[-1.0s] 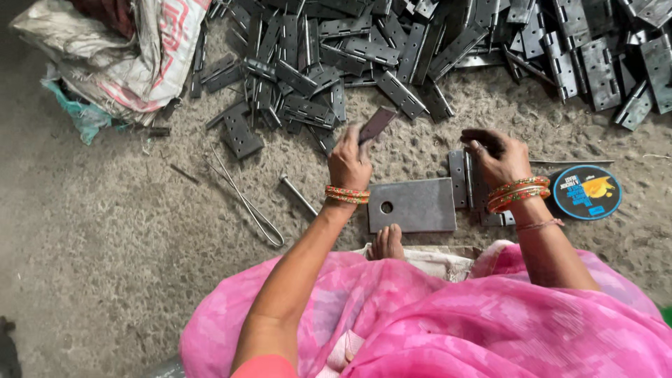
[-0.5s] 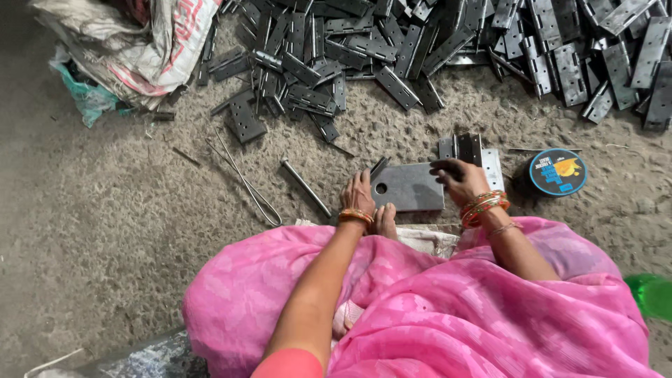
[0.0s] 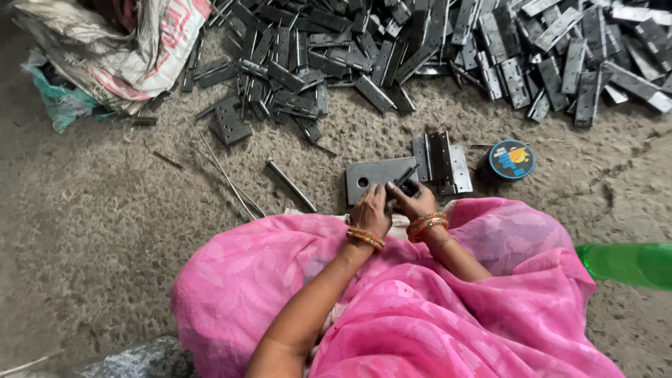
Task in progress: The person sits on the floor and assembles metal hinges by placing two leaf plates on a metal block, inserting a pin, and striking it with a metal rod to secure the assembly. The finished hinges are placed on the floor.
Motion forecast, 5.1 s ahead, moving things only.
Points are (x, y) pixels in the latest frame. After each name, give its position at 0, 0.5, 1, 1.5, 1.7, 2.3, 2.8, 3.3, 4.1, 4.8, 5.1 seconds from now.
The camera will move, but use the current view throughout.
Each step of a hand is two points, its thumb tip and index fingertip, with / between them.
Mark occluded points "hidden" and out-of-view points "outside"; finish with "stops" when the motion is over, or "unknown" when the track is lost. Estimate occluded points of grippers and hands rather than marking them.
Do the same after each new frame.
steel hinge: (401, 181) (401, 187) (403, 186) (406, 180) (404, 149) (378, 171) (381, 172) (382, 176) (380, 181) (382, 183) (377, 190)
metal striking rod with a head: (291, 185) (291, 185) (291, 185) (291, 185) (291, 185) (294, 185) (268, 59) (342, 161) (338, 162) (358, 181) (342, 172)
left hand: (388, 201)/(383, 188) (386, 207)/(388, 203) (383, 208)/(380, 198) (398, 192)/(389, 192) (337, 172)/(327, 174) (311, 196)/(304, 201) (303, 121)/(293, 102) (346, 187)/(344, 187) (357, 167)/(350, 162) (351, 200)/(343, 198) (342, 189)/(334, 197)
right hand: (391, 186)/(395, 187) (398, 194)/(398, 183) (396, 197)/(397, 179) (400, 176)/(407, 173) (397, 162)/(411, 145) (383, 180)/(377, 163) (397, 171)/(386, 163) (395, 167)/(388, 161) (395, 186)/(399, 183) (394, 192)/(398, 191) (388, 201)/(389, 185)

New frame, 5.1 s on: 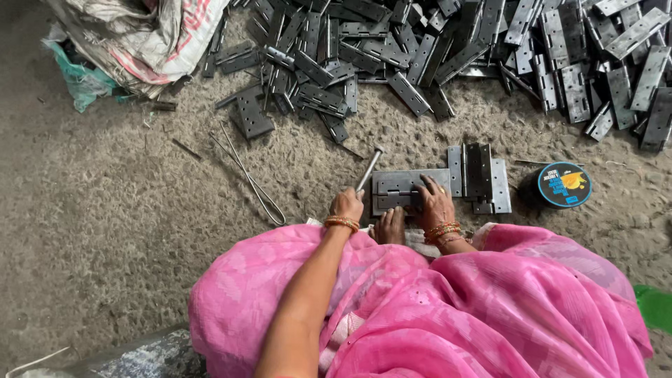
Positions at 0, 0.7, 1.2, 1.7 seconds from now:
steel hinge: (401, 192) (412, 171) stops
metal striking rod with a head: (368, 173) (356, 101) (373, 155) (363, 176)
left hand: (364, 188)/(355, 195) (358, 155)/(354, 154) (362, 182)/(354, 182) (360, 193)/(353, 198)
right hand: (412, 205)/(415, 188) (399, 209)/(414, 172) (398, 197)/(410, 169) (420, 178)/(415, 172)

